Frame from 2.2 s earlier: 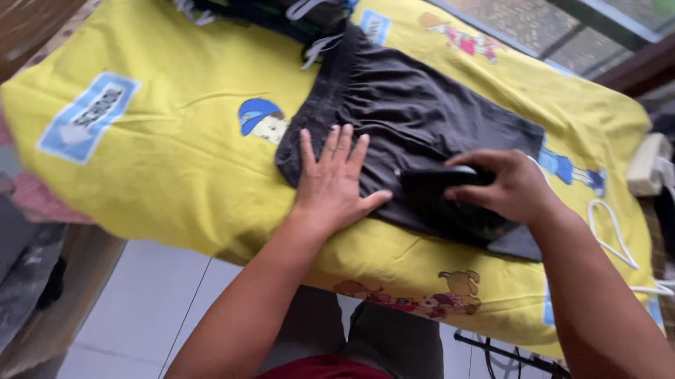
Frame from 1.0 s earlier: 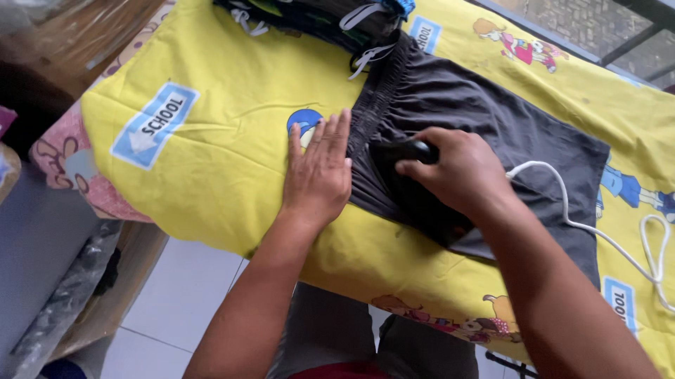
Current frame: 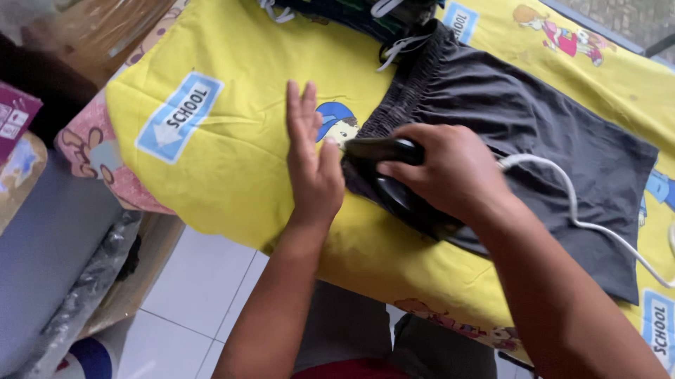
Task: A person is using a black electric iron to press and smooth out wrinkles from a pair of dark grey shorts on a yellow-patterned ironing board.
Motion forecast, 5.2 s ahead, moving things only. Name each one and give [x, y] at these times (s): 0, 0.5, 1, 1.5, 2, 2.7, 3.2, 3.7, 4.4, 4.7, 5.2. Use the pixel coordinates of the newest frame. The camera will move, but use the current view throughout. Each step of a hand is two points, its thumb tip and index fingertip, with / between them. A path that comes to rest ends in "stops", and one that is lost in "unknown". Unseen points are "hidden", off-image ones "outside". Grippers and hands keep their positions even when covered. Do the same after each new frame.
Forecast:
black electric iron: [401, 184] [425, 201] [527, 230] [625, 268] [630, 217] [602, 168] [587, 140] [567, 114] [492, 91] [485, 85] [501, 78]
left hand: [328, 145]/[291, 85] [412, 201]/[408, 121] [414, 195]/[419, 154] [414, 192]/[420, 152] [550, 216]/[553, 151] [542, 216]/[537, 126] [527, 191]/[502, 108] [566, 157]/[503, 93] [486, 92]/[448, 71] [461, 89]/[423, 75] [500, 94]/[448, 74]
right hand: [386, 169]/[389, 137] [393, 181]/[397, 154] [515, 211]/[518, 185] [627, 239]/[645, 224] [633, 180]/[655, 178] [591, 163]/[621, 150] [581, 128]/[607, 121] [553, 96]/[580, 83] [475, 68]/[502, 53] [467, 79]/[492, 57] [486, 56]/[514, 45]

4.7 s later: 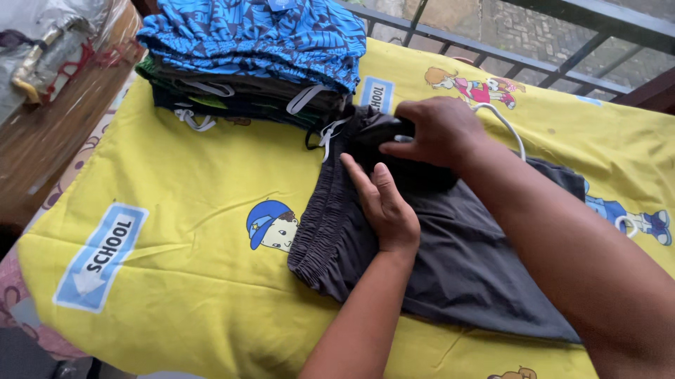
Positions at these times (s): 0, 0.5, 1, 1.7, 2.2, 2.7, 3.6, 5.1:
black electric iron: [406, 149] [420, 139] [494, 183] [562, 213] [581, 294] [623, 303] [592, 291] [630, 272]
dark grey shorts: [438, 232] [438, 232] [438, 232] [438, 232] [438, 232] [463, 245] [446, 220] [458, 223]
left hand: [377, 169]/[343, 155] [415, 165]/[366, 149] [443, 205]/[410, 163] [438, 203]/[408, 163] [434, 198]/[407, 158] [564, 351]/[573, 340] [475, 173]/[462, 153] [374, 284]/[367, 286]
right hand: [388, 148]/[406, 123] [400, 124]/[424, 107] [471, 163]/[497, 153] [547, 177]/[580, 179] [587, 258]/[616, 263] [640, 265]/[666, 275] [579, 283]/[592, 260] [584, 331]/[576, 329]

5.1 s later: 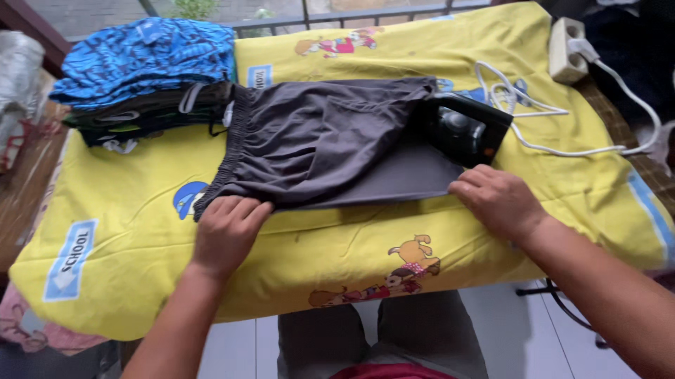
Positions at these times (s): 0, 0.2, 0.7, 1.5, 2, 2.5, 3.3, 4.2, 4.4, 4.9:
black electric iron: [466, 128] [466, 128] [451, 134] [444, 166] [414, 164] [395, 180] [316, 200] [375, 200] [430, 191] [444, 176]
left hand: [264, 205]/[264, 211] [268, 223]/[266, 228] [402, 247]/[393, 196] [401, 247]/[387, 204] [394, 241]/[381, 201] [320, 220]/[320, 198] [265, 221]/[231, 186] [360, 222]/[334, 177] [387, 242]/[368, 198] [422, 236]/[407, 184]
right hand: [456, 190]/[455, 193] [452, 199]/[453, 202] [433, 114]/[446, 94] [418, 151]/[428, 132] [387, 159]/[392, 141] [372, 180]/[372, 161] [306, 201]/[305, 180] [337, 186]/[358, 175] [402, 167]/[428, 160] [427, 137]/[454, 144]

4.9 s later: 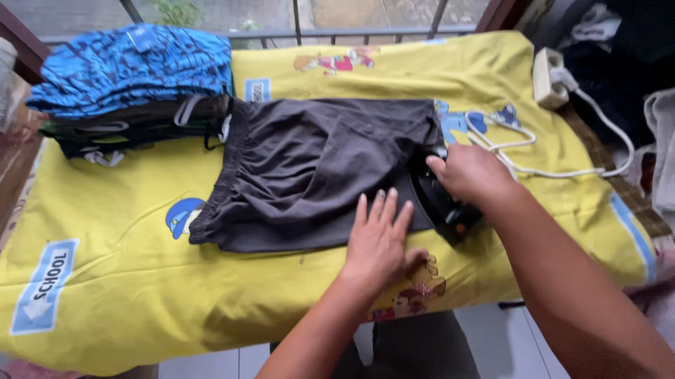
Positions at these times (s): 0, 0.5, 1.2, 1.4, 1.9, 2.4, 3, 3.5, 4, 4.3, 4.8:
black electric iron: [443, 196] [439, 174] [437, 170] [436, 171] [432, 171] [413, 163] [393, 152] [357, 137] [314, 123] [300, 116] [329, 127]
dark grey shorts: [322, 174] [322, 174] [329, 173] [334, 172] [333, 183] [336, 176] [327, 180] stops
left hand: [426, 256]/[410, 204] [409, 245]/[409, 208] [339, 147]/[328, 126] [337, 145]/[335, 123] [371, 146]/[329, 128] [344, 193]/[334, 169] [338, 180]/[327, 155] [340, 178]/[316, 147] [340, 175]/[315, 149] [334, 155]/[308, 143] [307, 155]/[295, 138]
right hand: [428, 158]/[452, 165] [424, 133]/[430, 119] [423, 129]/[431, 119] [420, 132]/[428, 121] [422, 127]/[428, 117] [394, 147]/[399, 127] [367, 151]/[378, 130] [335, 133]/[343, 112] [292, 117]/[302, 98] [275, 107]/[287, 92] [306, 117]/[317, 103]

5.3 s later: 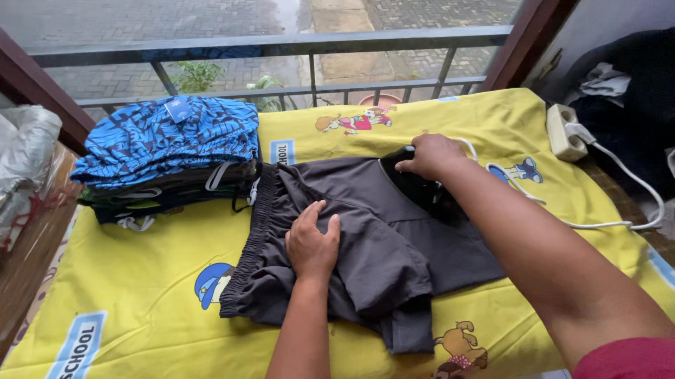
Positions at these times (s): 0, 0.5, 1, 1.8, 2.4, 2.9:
black electric iron: [420, 183] [430, 188] [423, 192] [344, 180] [456, 201] [521, 152]
left hand: [336, 219]/[325, 201] [335, 219]/[326, 202] [335, 220]/[327, 205] [332, 216]/[324, 202] [331, 219]/[323, 203] [314, 214]/[310, 198]
right hand: [400, 166]/[415, 156] [408, 166]/[429, 161] [402, 170]/[423, 166] [322, 170]/[334, 156] [441, 181]/[466, 175] [533, 134]/[542, 147]

